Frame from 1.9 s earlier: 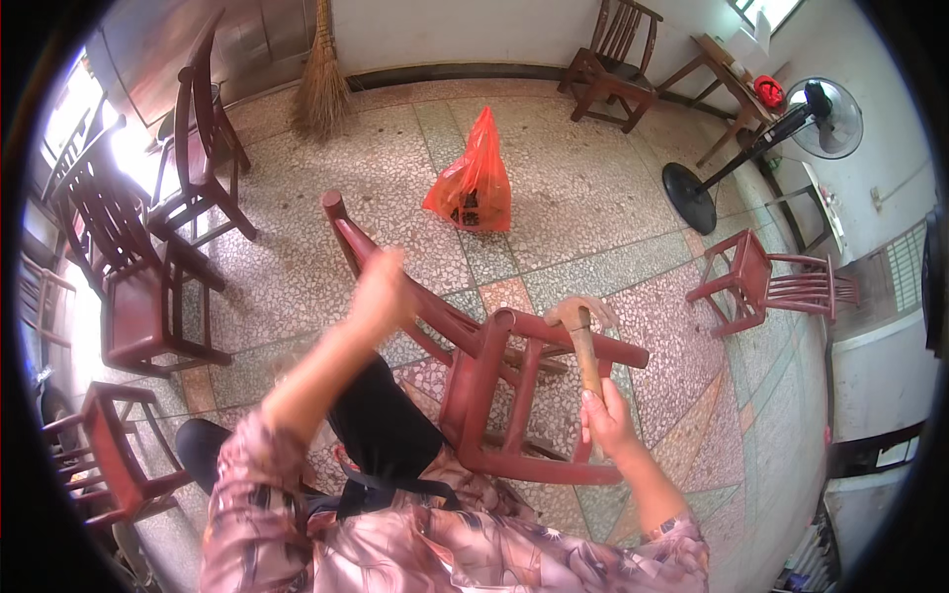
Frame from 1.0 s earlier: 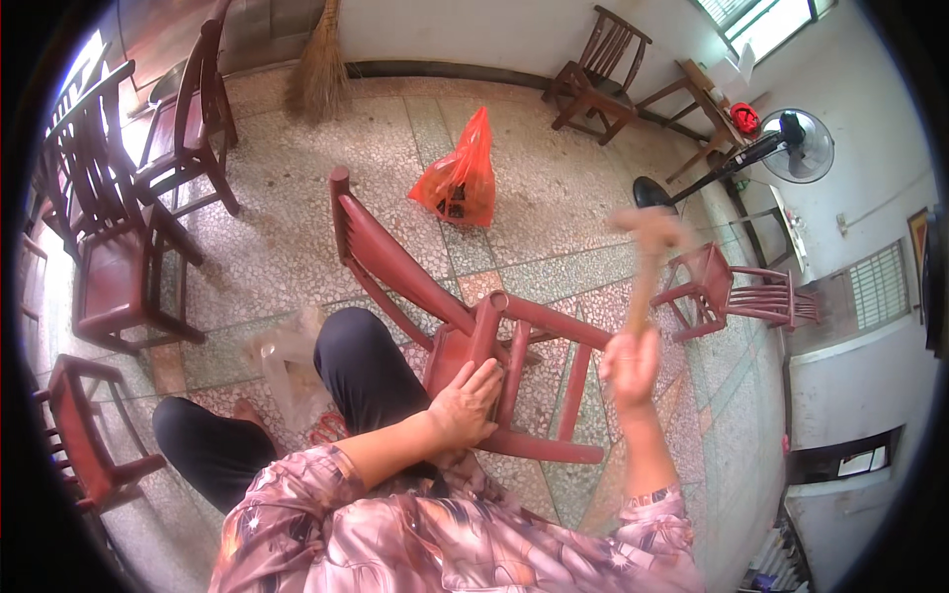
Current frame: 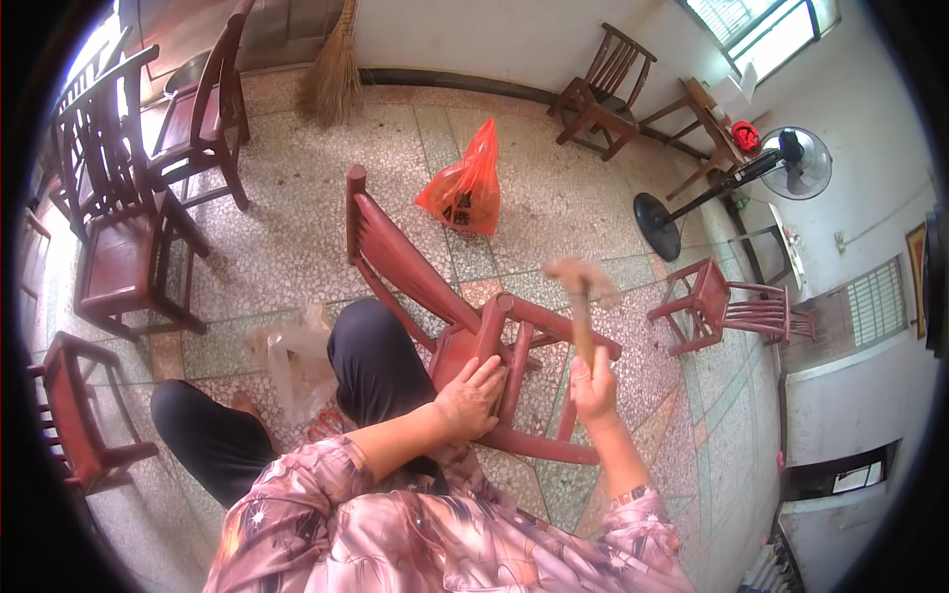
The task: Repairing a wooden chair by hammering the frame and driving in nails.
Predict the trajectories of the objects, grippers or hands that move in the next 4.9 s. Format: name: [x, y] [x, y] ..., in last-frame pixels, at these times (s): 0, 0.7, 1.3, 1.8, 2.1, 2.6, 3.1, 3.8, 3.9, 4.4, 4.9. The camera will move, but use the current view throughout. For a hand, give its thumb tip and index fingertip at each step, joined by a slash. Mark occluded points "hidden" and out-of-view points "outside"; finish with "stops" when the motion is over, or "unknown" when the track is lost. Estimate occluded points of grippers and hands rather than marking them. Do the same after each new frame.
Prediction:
red-brown wooden chair: [474, 344] [478, 344] [475, 341] [477, 344] [470, 343] [480, 346] [480, 340] [488, 344] [496, 332] [368, 196] [368, 164]
claw hammer with wooden handle: [583, 319] [590, 333] [530, 310] [533, 310] [664, 294] [654, 363] [579, 384] [642, 368] [639, 368] [596, 386] [610, 352]
left hand: [495, 420]/[502, 382] [498, 419]/[506, 383] [496, 416]/[503, 383] [496, 419]/[502, 383] [496, 406]/[506, 370] [475, 353]/[483, 331] [440, 320]/[446, 321] [439, 246]/[437, 250] [445, 241]/[442, 241] [472, 166]/[448, 162] [491, 122]/[467, 108]
right hand: [574, 360]/[582, 359] [565, 375]/[568, 364] [535, 344]/[547, 345] [536, 343]/[547, 347] [627, 334]/[615, 336] [625, 401]/[614, 396] [573, 429]/[576, 423] [610, 413]/[622, 412] [609, 414]/[620, 411] [587, 424]/[602, 415] [588, 403]/[595, 398]

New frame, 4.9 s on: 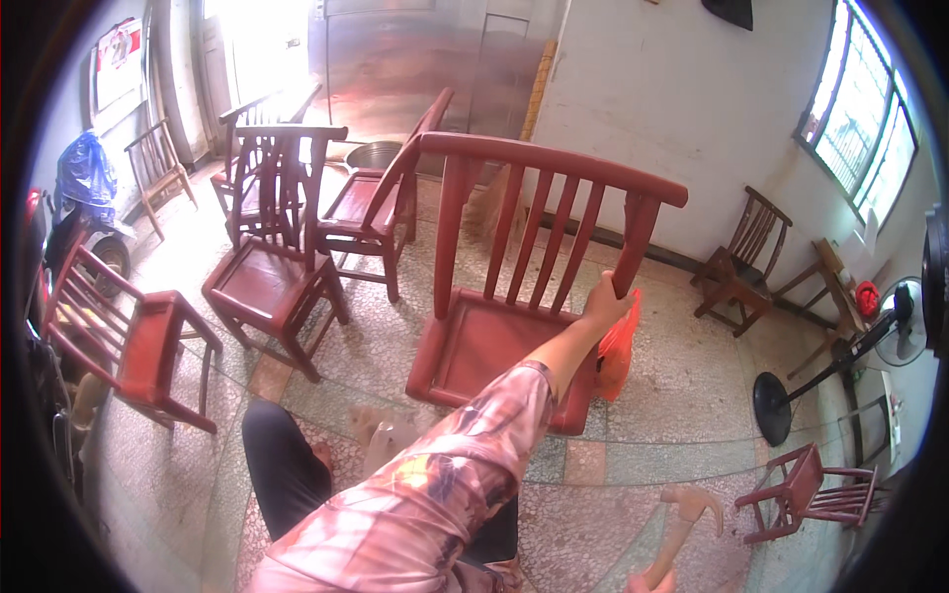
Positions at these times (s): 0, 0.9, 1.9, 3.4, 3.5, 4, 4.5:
red-brown wooden chair: [516, 311] [532, 310] [522, 309] [458, 278] [459, 286] [492, 296] [481, 304]
claw hammer with wooden handle: [676, 534] [664, 524] [596, 402] [507, 336] [512, 345] [552, 348] [569, 336]
left hand: [632, 298]/[614, 280] [466, 414]/[490, 391] [423, 336]/[431, 343] [380, 292]/[367, 279] [404, 305]/[381, 282] [487, 335]/[468, 297] [481, 329]/[478, 309]
right hand: [635, 574]/[644, 572] [624, 567]/[635, 563] [581, 419]/[585, 424] [487, 348]/[489, 347] [492, 354]/[493, 354] [528, 362]/[529, 360] [549, 366]/[554, 359]

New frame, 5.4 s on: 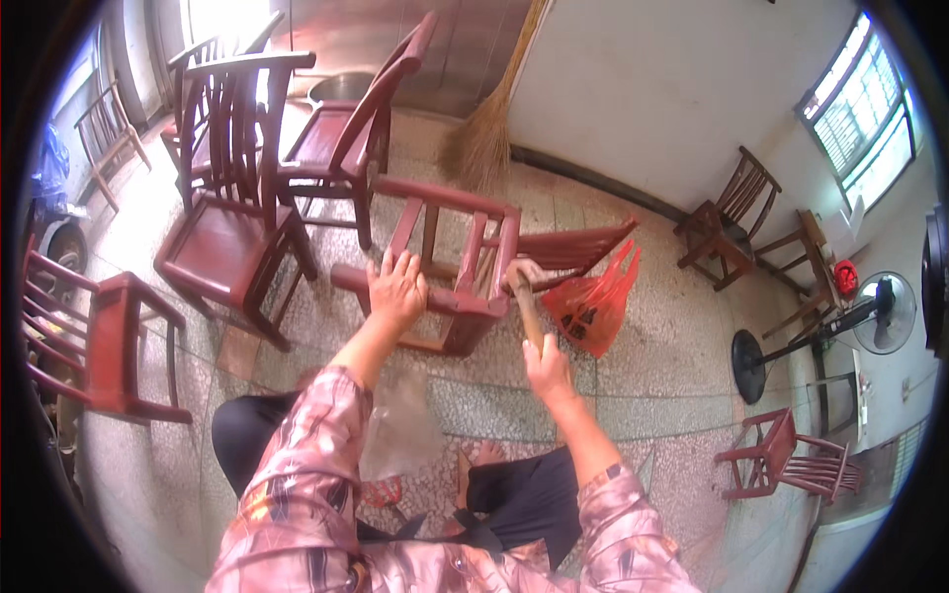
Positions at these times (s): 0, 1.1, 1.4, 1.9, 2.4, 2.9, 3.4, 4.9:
red-brown wooden chair: [467, 259] [465, 263] [471, 257] [499, 245] [477, 253] [429, 225] [412, 225] [356, 266]
claw hammer with wooden handle: [528, 308] [493, 340] [584, 297] [620, 321] [613, 309] [576, 311] [511, 296] [489, 316]
left hand: [419, 278]/[414, 257] [417, 276]/[412, 253] [416, 280]/[410, 255] [534, 245]/[532, 223] [493, 219]/[483, 202] [389, 181]/[388, 163] [354, 193]/[351, 175] [399, 441]/[397, 434]
right hand: [525, 343]/[539, 344] [496, 370]/[512, 373] [559, 341]/[549, 349] [595, 334]/[587, 343] [578, 321]/[577, 328] [541, 315]/[543, 315] [486, 312]/[489, 312] [470, 343]/[474, 339]

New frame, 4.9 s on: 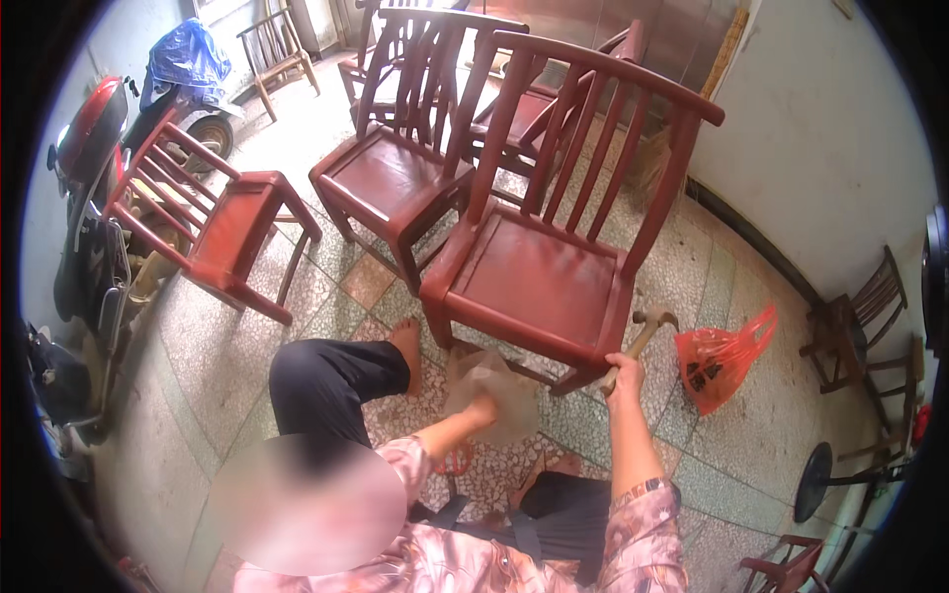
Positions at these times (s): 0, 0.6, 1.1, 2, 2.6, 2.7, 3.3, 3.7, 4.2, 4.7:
red-brown wooden chair: [549, 245] [565, 251] [567, 256] [573, 251] stops
claw hammer with wooden handle: [641, 341] [648, 356] [647, 350] [588, 426] [534, 417] [535, 426] [554, 436] [556, 437] [557, 438] [557, 398]
clear plastic bag: [497, 394] [487, 408] [480, 411] [496, 402] [493, 392] [494, 397] [488, 417] [485, 429] [483, 437] [478, 432]
left hand: [496, 422]/[497, 415] [498, 390]/[500, 382] [491, 407]/[494, 397] [467, 424]/[468, 422] [460, 420]/[465, 415] [462, 401]/[463, 394] [452, 418]/[453, 413] [436, 446]/[439, 441] [448, 512]/[455, 511] [460, 396]/[465, 391]
right hand: [613, 359]/[618, 357] [626, 369]/[629, 366] [626, 357]/[627, 356] [538, 484]/[553, 462] [502, 472]/[511, 455] [504, 480]/[512, 463] [521, 481]/[529, 463] [525, 481]/[530, 464] [529, 483]/[537, 467] [521, 447]/[531, 434]

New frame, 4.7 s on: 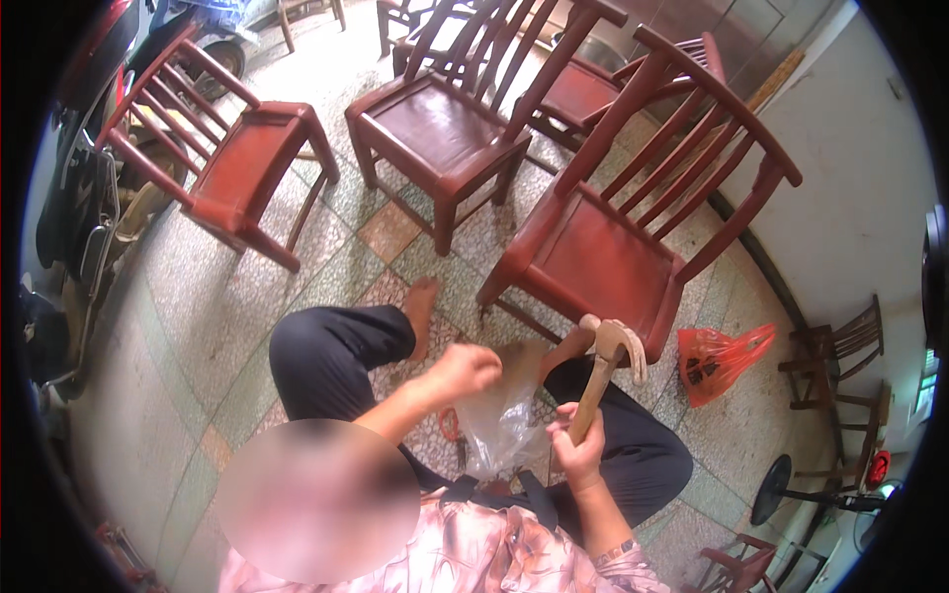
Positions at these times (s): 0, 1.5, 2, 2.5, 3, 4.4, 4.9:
claw hammer with wooden handle: [598, 381] [589, 346] [573, 353] [559, 342] [566, 339] [558, 312] [548, 275]
left hand: [497, 372]/[500, 366] [519, 244]/[522, 243] [500, 239]/[501, 235] [505, 249]/[506, 244] [508, 252]/[508, 246] [510, 259]/[510, 252] [516, 259]/[515, 254]
right hand: [560, 427]/[570, 414] [560, 374]/[567, 373] [552, 390]/[561, 388] [540, 380]/[546, 379] [545, 380]/[552, 379] [541, 351]/[552, 346] [536, 317]/[549, 313]

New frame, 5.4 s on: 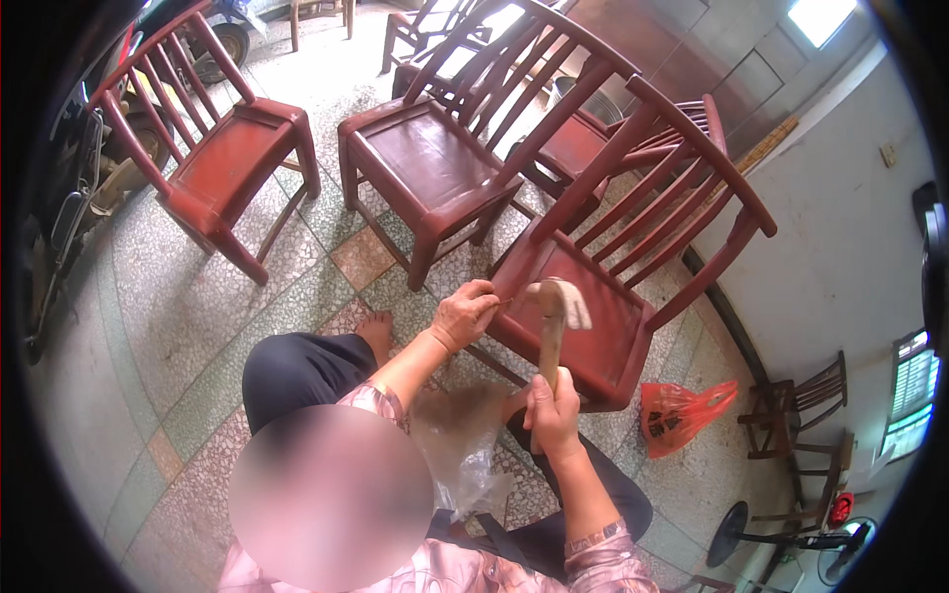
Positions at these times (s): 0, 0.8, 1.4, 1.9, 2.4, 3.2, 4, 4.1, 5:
claw hammer with wooden handle: [552, 338] [527, 336] [527, 329] [521, 342] [556, 336] [524, 333] [533, 322] [532, 329] [541, 317]
left hand: [495, 308]/[497, 302] [487, 308]/[490, 300] [491, 308]/[494, 303] [507, 297]/[486, 263] [506, 294]/[492, 275] [502, 288]/[490, 278] [504, 291]/[489, 276] [506, 298]/[487, 275] [509, 320]/[485, 281]
right hand: [534, 375]/[537, 384] [516, 373]/[517, 384] [512, 368]/[516, 376] [513, 376]/[516, 385] [527, 377]/[533, 375] [517, 368]/[511, 379] [519, 365]/[521, 373] [519, 371]/[525, 374] [530, 363]/[536, 366]

